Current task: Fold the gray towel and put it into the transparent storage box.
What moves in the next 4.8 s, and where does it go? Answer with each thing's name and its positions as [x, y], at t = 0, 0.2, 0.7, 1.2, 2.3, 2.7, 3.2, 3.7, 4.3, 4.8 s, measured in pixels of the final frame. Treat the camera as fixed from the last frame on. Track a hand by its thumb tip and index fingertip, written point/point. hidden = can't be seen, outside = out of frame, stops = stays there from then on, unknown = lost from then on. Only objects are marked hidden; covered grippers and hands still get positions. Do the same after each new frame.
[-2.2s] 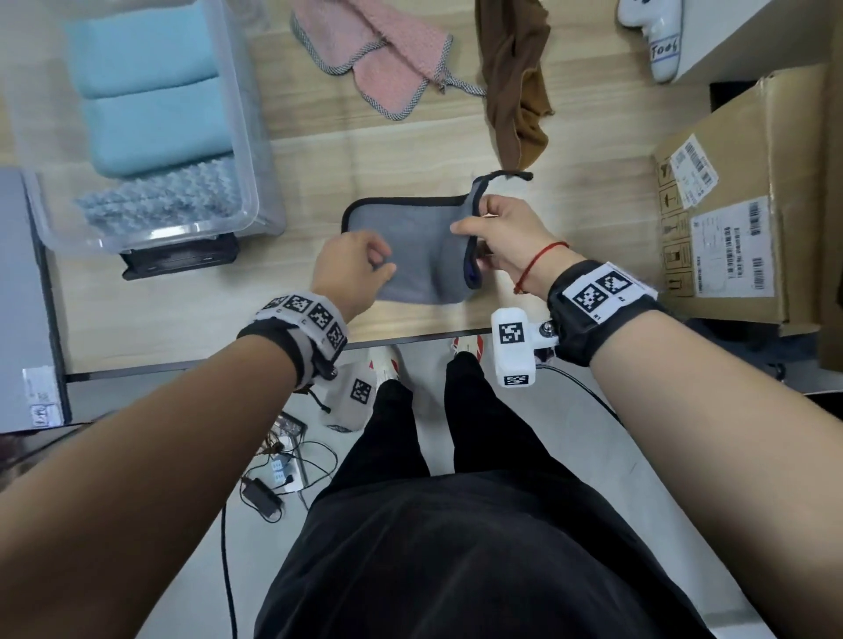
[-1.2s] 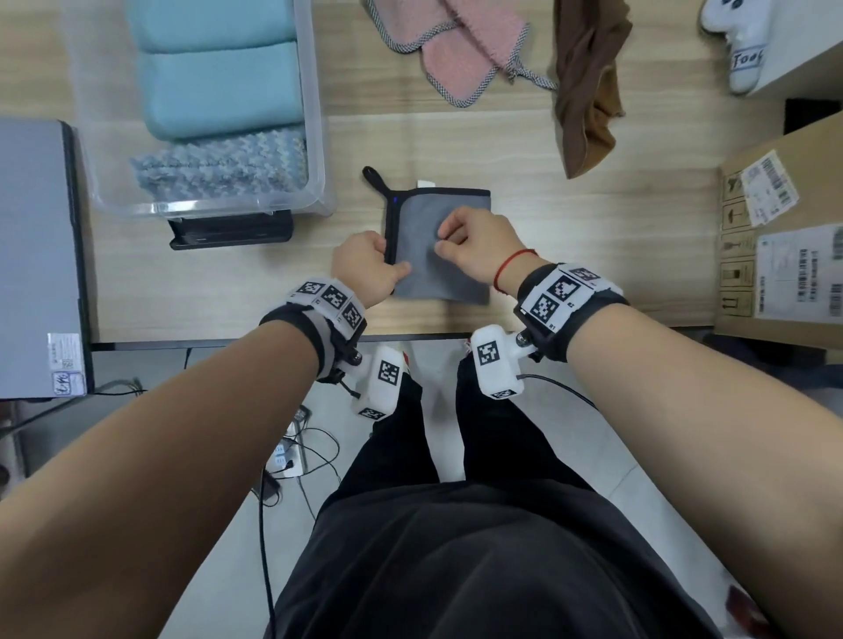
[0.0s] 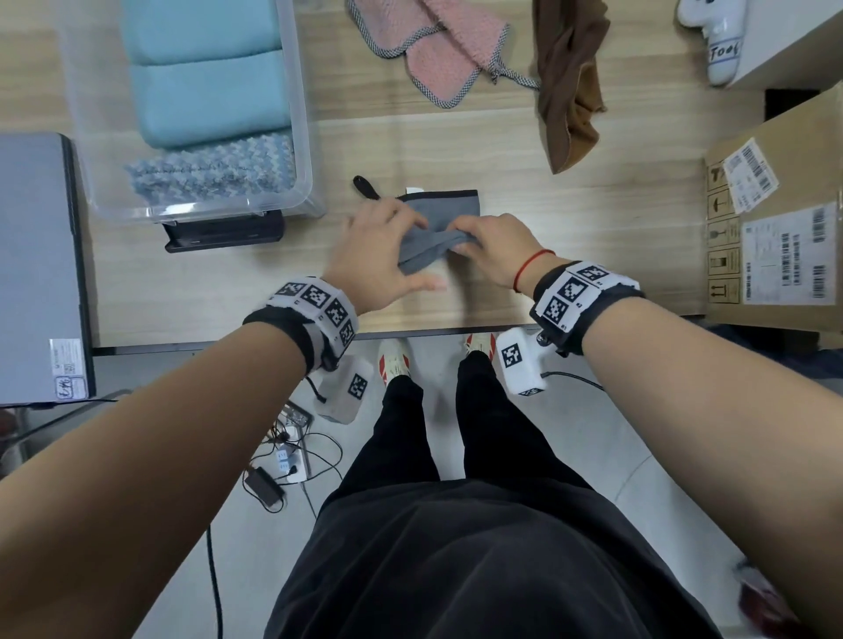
gray towel: [432, 232] [429, 227] [432, 221] [434, 221] [245, 135] [203, 180] [225, 173] [221, 178] [222, 179] [230, 188]
left hand: [443, 276]/[419, 225] [413, 263]/[405, 237] [393, 197]/[378, 229] [421, 218]/[396, 204] [189, 124]/[182, 110] [147, 164]/[143, 166] [179, 170]/[173, 134] [178, 204]/[175, 176] [163, 166]/[174, 167] [166, 80]/[155, 74]
right hand: [456, 243]/[451, 242] [451, 235]/[453, 234] [453, 194]/[467, 205] [451, 195]/[466, 185] [238, 111]/[261, 101] [189, 155]/[224, 152] [239, 154]/[242, 128] [244, 183]/[236, 160] [246, 174]/[243, 161] [226, 94]/[224, 90]

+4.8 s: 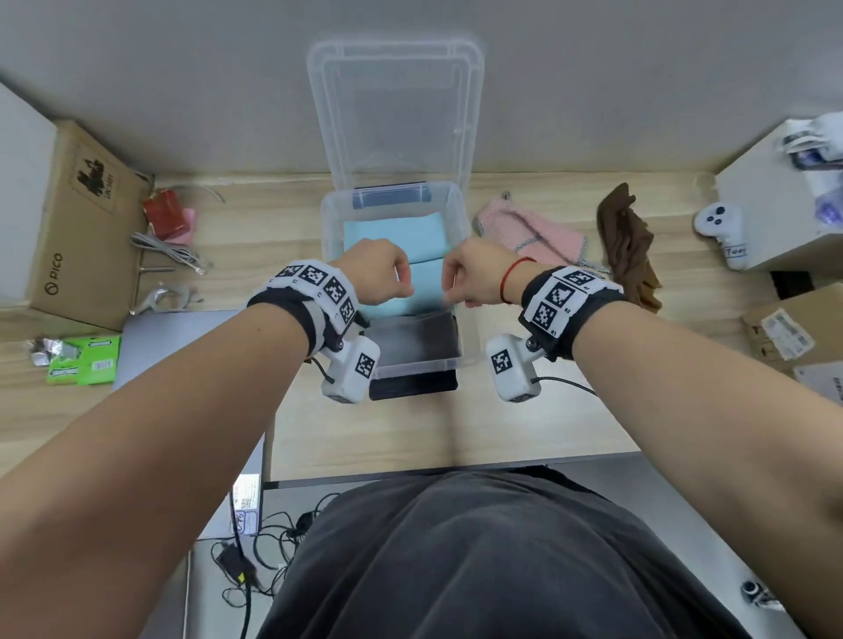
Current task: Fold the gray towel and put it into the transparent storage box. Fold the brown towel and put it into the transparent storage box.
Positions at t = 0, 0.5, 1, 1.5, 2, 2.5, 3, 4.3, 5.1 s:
brown towel: [628, 245] [628, 245] [635, 237] [664, 221] [640, 213] [634, 242] [623, 315] [616, 355] [589, 362]
left hand: [410, 289]/[402, 286] [536, 259]/[535, 245] [594, 287]/[588, 280] [629, 199]/[652, 188] [675, 165]/[664, 178] [647, 249]/[608, 258] [611, 285]/[603, 281] [597, 368]/[593, 366] [565, 331]/[561, 330]
right hand: [450, 298]/[451, 296] [592, 264]/[589, 258] [630, 300]/[626, 292] [674, 215]/[686, 196] [690, 175]/[713, 185] [744, 156]/[757, 167] [716, 286]/[737, 295] [681, 368]/[701, 372] [654, 340]/[659, 341]

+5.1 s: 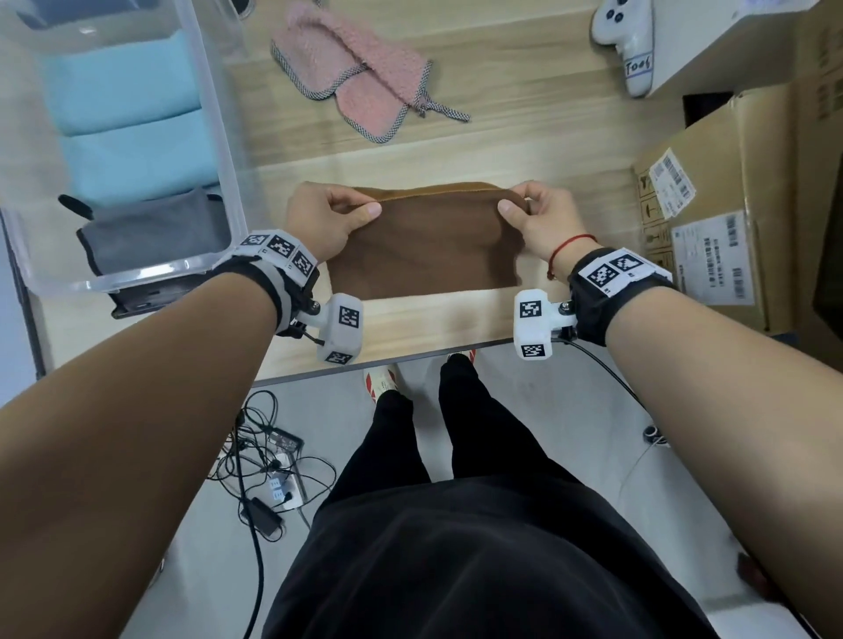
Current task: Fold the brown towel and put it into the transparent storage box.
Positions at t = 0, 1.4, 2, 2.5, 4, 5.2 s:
brown towel: [424, 242] [424, 241] [365, 235] [380, 242] [383, 259] [385, 249]
left hand: [378, 205]/[376, 204] [426, 254]/[429, 234] [397, 286]/[377, 258] [347, 275]/[344, 286] [357, 334]/[358, 297] [335, 230]/[329, 266]
right hand: [501, 206]/[503, 208] [475, 231]/[491, 235] [361, 241]/[373, 217] [352, 227]/[359, 207] [416, 284]/[404, 279] [402, 219]/[415, 227]

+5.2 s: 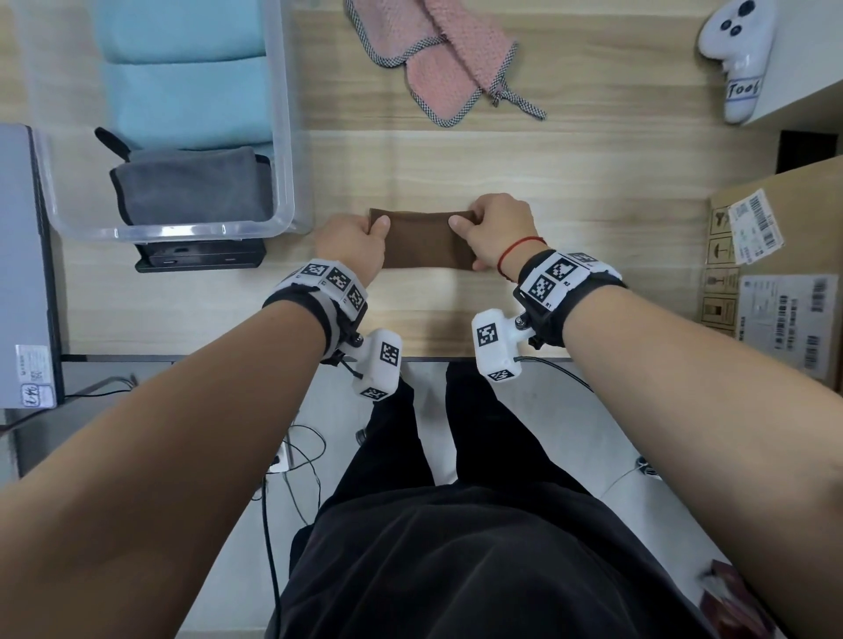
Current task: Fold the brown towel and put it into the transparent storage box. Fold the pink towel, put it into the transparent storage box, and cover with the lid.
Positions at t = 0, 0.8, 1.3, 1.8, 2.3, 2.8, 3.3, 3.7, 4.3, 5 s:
brown towel: [424, 240] [456, 259] [367, 79] [114, 51] [171, 89] [160, 90] [182, 96] stops
pink towel: [436, 53] [436, 53] [436, 53] [436, 53] [436, 53] [436, 53] [436, 53] [430, 27] [444, 62] outside
left hand: [381, 214]/[369, 252] [429, 241]/[423, 226] [303, 45]/[280, 26] [40, 15]/[47, 20] [112, 55]/[117, 57] [131, 86]/[142, 57] [148, 63]/[133, 28] [213, 16]/[202, 18] [422, 66]/[423, 54] outside
right hand: [453, 214]/[464, 225] [493, 261]/[484, 232] [454, 89]/[463, 58] [197, 24]/[197, 9] [229, 67]/[246, 40] [209, 76]/[200, 58] outside [434, 89]/[447, 66] [484, 116]/[481, 115] outside

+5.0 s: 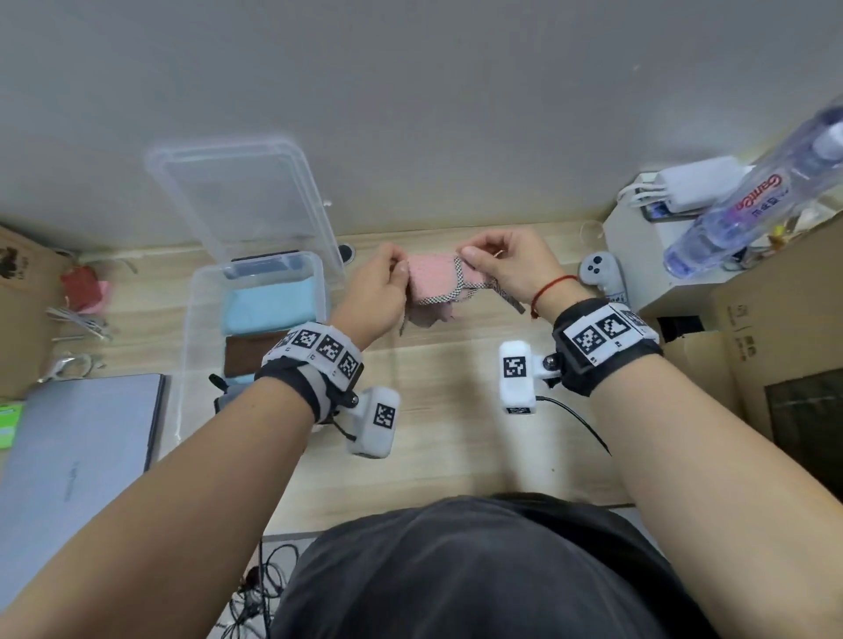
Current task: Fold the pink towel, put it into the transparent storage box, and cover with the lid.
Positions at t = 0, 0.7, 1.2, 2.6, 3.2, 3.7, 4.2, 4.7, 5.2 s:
pink towel: [436, 283] [368, 382] [383, 404] [463, 355] [461, 320] [460, 417] [460, 406] stops
left hand: [403, 262]/[408, 267] [357, 342]/[356, 359] [351, 337]/[356, 340] [382, 324]/[381, 337] [392, 302]/[402, 312] [414, 420]/[411, 429] [400, 381]/[401, 388] [424, 390]/[423, 381] [456, 443]/[469, 420]
right hand: [463, 252]/[459, 253] [387, 396]/[364, 314] [400, 331]/[399, 330] [527, 329]/[528, 338] [536, 298]/[535, 328] [518, 413]/[524, 431] [503, 370]/[509, 377] [502, 380]/[528, 376] [489, 398]/[511, 396]

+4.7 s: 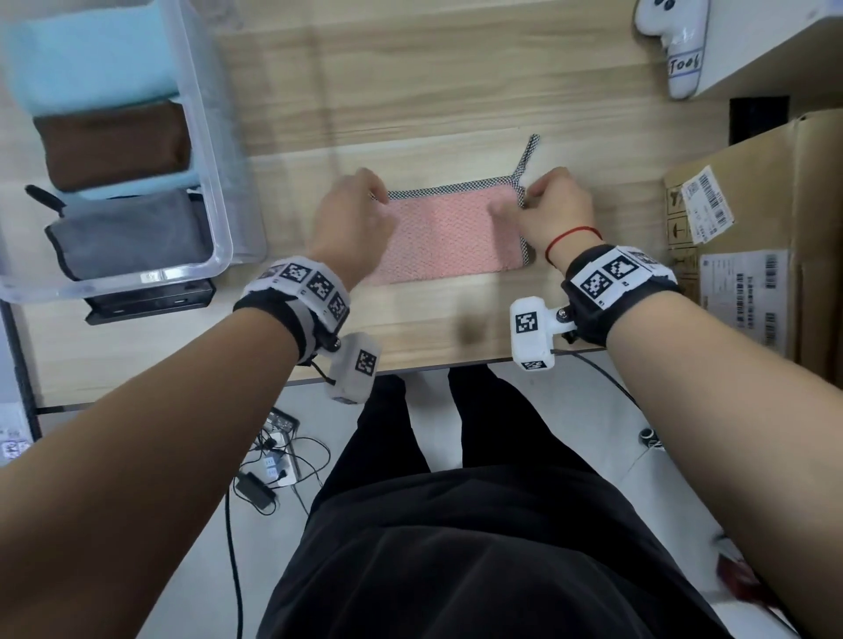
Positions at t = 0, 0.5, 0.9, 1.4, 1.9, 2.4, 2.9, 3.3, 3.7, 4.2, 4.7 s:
pink towel: [443, 232] [434, 229] [405, 237] [365, 231] [378, 247] [379, 242] [385, 242] [385, 236] [386, 234] [387, 243] [398, 218]
left hand: [384, 213]/[383, 199] [428, 284]/[446, 254] [374, 270]/[382, 260] [380, 300]/[368, 263] [355, 271]/[329, 259] [367, 252]/[348, 257] [345, 261]/[362, 257] [371, 270]/[345, 271] [354, 221]/[327, 261] [357, 230]/[338, 258] [363, 216]/[371, 228]
right hand: [495, 198]/[531, 193] [476, 224]/[505, 221] [431, 215]/[444, 214] [348, 244]/[364, 240] [403, 247]/[389, 244] [377, 290]/[392, 237] [423, 260]/[405, 245] [402, 229]/[419, 239] [406, 213]/[423, 208] [402, 241]/[424, 223] [423, 207]/[434, 179]

